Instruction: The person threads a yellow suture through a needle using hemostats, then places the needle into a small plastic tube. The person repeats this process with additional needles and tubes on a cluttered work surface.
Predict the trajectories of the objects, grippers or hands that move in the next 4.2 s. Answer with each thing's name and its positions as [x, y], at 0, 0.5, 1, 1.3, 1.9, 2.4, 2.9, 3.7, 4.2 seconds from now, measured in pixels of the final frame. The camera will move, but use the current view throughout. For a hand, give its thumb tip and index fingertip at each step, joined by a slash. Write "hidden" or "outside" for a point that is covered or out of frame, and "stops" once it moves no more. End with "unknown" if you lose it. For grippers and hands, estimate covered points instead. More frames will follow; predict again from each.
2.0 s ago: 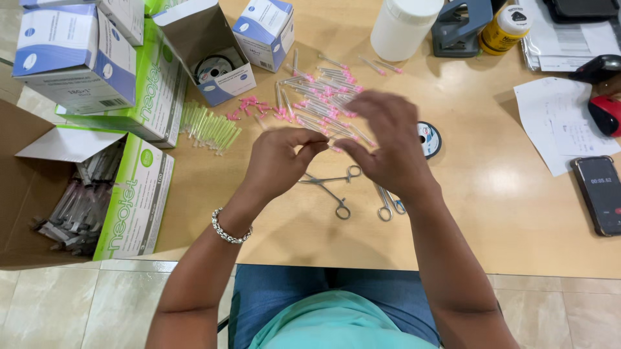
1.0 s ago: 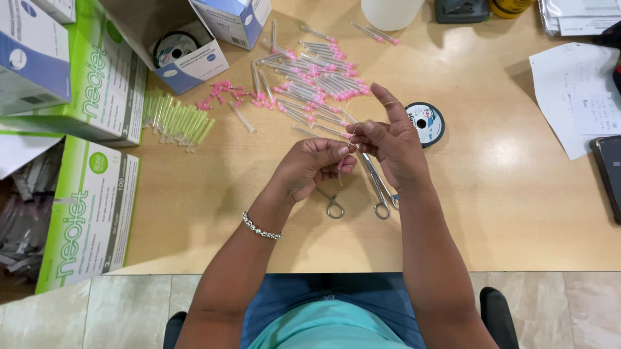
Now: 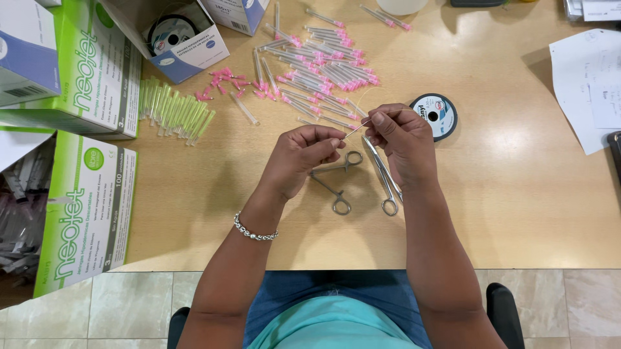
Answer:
pink-hub needle: [350, 133] [347, 132] [348, 136] [349, 137] [323, 122] [300, 111] [356, 136] [394, 115] [393, 115]
yellow suture thread: [361, 104] [362, 122] [366, 121] [360, 127] [332, 143] [309, 156] [346, 146] [205, 226] [223, 192]
left hand: [337, 145]/[340, 135] [333, 139]/[335, 132] [335, 145]/[340, 137] [339, 149]/[342, 140] [328, 129]/[329, 115] [302, 115]/[305, 104] [339, 154]/[343, 150] [172, 246]/[178, 240] [178, 235]/[179, 228]
right hand: [375, 115]/[373, 116] [371, 119]/[368, 117] [374, 115]/[372, 117] [369, 118]/[368, 117] [331, 143]/[337, 142] [325, 203]/[325, 194] [365, 128]/[366, 132] [409, 105]/[404, 103] [410, 104]/[406, 100]

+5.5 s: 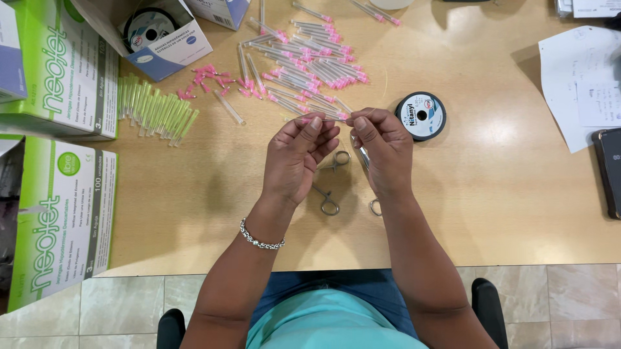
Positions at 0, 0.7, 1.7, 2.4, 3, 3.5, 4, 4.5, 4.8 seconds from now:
pink-hub needle: [333, 119] [337, 140] [340, 138] [338, 138] [337, 133] stops
yellow suture thread: [384, 87] [368, 95] [357, 126] [368, 88] [355, 121] [353, 121] [309, 182] [355, 121] [352, 122]
left hand: [318, 119]/[322, 116] [329, 149]/[331, 143] [330, 152]/[327, 146] [331, 146]/[329, 142] [327, 143]/[324, 140] stops
right hand: [358, 117]/[355, 113] [353, 122]/[352, 125] [404, 92]/[397, 89] [356, 123]/[356, 120] [389, 103]/[386, 91] [365, 113]/[365, 105] [357, 116]/[359, 113] [377, 109]/[376, 107] [365, 115]/[363, 113]

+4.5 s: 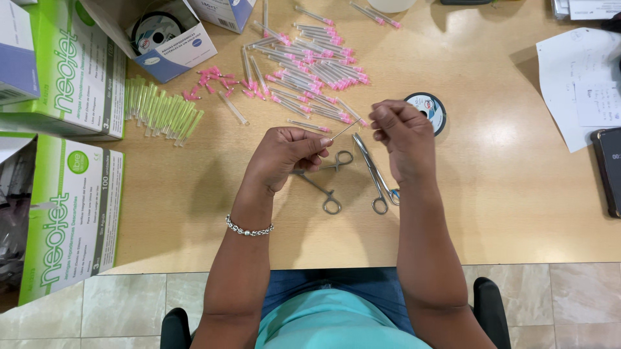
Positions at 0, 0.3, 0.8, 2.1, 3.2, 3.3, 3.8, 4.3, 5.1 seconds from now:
pink-hub needle: [340, 133] [340, 133] [341, 133] [315, 113] [305, 117] [309, 121] [330, 127] stops
yellow suture thread: [357, 121] [355, 122] [352, 125] [338, 97] [400, 163] [401, 160] [403, 162] [404, 165] [383, 100]
curved steel hemostats: [320, 178] [320, 178] [320, 178] [312, 179] [372, 108] [382, 115] [395, 113] [403, 121] [412, 121]
left hand: [328, 142]/[326, 143] [328, 143]/[327, 143] [329, 143]/[328, 144] [301, 120]/[304, 122] [286, 116]/[290, 120] [293, 119]/[295, 123] [321, 157]/[317, 114] [314, 137]/[314, 130] [313, 136]/[313, 130]
right hand: [379, 109]/[378, 107] [367, 115]/[366, 114] [368, 113]/[367, 115] [331, 198]/[330, 188] [327, 123]/[346, 122] [330, 120]/[353, 121] [354, 116]/[374, 121] [344, 121]/[371, 123] [354, 119]/[380, 121]

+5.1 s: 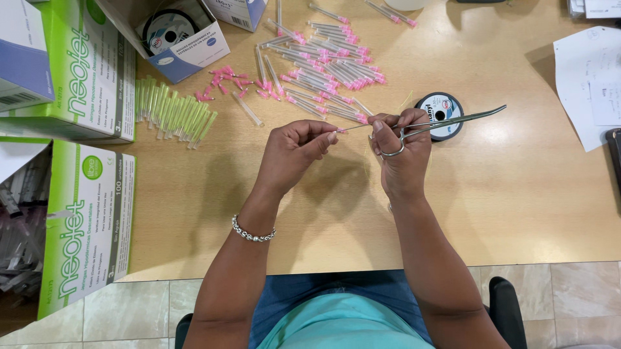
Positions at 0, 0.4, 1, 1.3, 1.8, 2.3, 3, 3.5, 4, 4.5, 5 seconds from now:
pink-hub needle: [350, 128] [350, 128] [330, 112] [293, 114] [303, 119] [319, 128] [337, 150] [246, 95] [336, 149] [339, 153] [342, 155]
yellow suture thread: [407, 101] [408, 101] [389, 106] [352, 133] [409, 152] [418, 153] [370, 122] [350, 153] [330, 183] [361, 130] [331, 202]
curved steel hemostats: [441, 123] [450, 124] [418, 129] [432, 173] [371, 151] [362, 148] [530, 113] [530, 101] [418, 108] [475, 109] [420, 112]
left hand: [334, 138]/[333, 131] [333, 138]/[332, 131] [313, 117]/[312, 109] [296, 112]/[284, 96] [300, 112]/[296, 91] [317, 122]/[306, 95] [336, 159]/[341, 138] [257, 99]/[246, 82] [339, 147]/[341, 128] [342, 156]/[346, 139] [346, 158]/[350, 144]
right hand: [376, 120]/[403, 122] [388, 116]/[414, 119] [353, 134]/[379, 132] [369, 133]/[392, 141] [324, 168]/[333, 154] [324, 160]/[331, 154] [448, 112]/[482, 109] [470, 98]/[476, 103] [353, 136]/[371, 121] [412, 105]/[440, 112] [350, 141]/[380, 134]

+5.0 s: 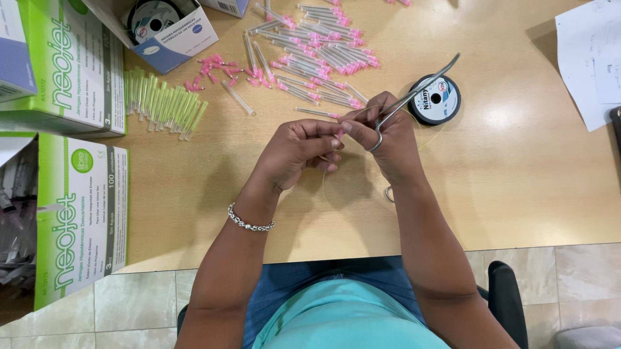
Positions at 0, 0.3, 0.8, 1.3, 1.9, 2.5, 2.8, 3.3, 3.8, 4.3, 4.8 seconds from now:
pink-hub needle: [335, 141] [332, 137] [337, 140] [336, 141] [323, 130] [329, 116] [331, 114] [341, 116] [340, 114] [332, 111] [317, 96]
yellow suture thread: [325, 189] [326, 160] [321, 174] [430, 146] [428, 150] [427, 155] [429, 152] [430, 151] [430, 154] [424, 153] [429, 133]
curved steel hemostats: [412, 93] [486, 91] [448, 91] [434, 92] [424, 94] [410, 102] [425, 102] [434, 108] [440, 108] [420, 100] [327, 137]
left hand: [338, 143]/[343, 129] [333, 141]/[338, 128] [337, 144]/[343, 131] [338, 144]/[342, 131] [323, 125]/[327, 109] [322, 117]/[317, 106] [327, 121]/[321, 111] [329, 124]/[326, 113] [318, 109]/[320, 113] [311, 109]/[311, 107] [302, 102]/[301, 102]
right hand: [342, 125]/[373, 117] [422, 81]/[448, 92] [373, 105]/[404, 104] [357, 115]/[390, 109] [358, 114]/[385, 110] [341, 125]/[366, 118] [348, 114]/[376, 109] [354, 114]/[387, 109] [359, 109]/[393, 108] [357, 118]/[376, 109] [307, 178]/[324, 169]

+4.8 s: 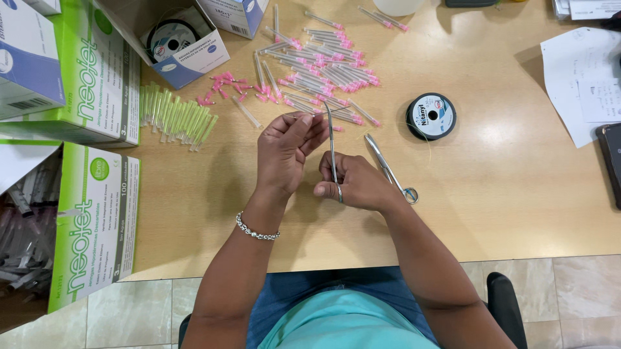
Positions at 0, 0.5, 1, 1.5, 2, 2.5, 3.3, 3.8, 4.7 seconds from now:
pink-hub needle: [323, 112] [328, 109] [331, 113] [331, 114] [331, 113] [329, 113] [319, 120] [304, 113] [333, 137]
yellow suture thread: [428, 147] [426, 150] [426, 151] [426, 151] [426, 152] [427, 152] [421, 153] [421, 163] [424, 171]
curved steel hemostats: [332, 150] [331, 149] [331, 150] [330, 150] [330, 149] [328, 148] [327, 148] [334, 164] [332, 196]
left hand: [309, 118]/[308, 118] [312, 118]/[313, 113] [315, 119]/[318, 119] [316, 120]/[319, 119] [316, 120]/[319, 120] [313, 118]/[317, 121] [314, 121]/[316, 127] [298, 113]/[305, 111] [326, 131]/[332, 133]
right hand: [312, 189]/[328, 181] [312, 181]/[326, 185] [314, 183]/[330, 184] [314, 179]/[329, 184] [314, 181]/[328, 185] [312, 177]/[326, 184] [311, 175]/[326, 179] [319, 211]/[327, 179] [335, 142]/[339, 132]

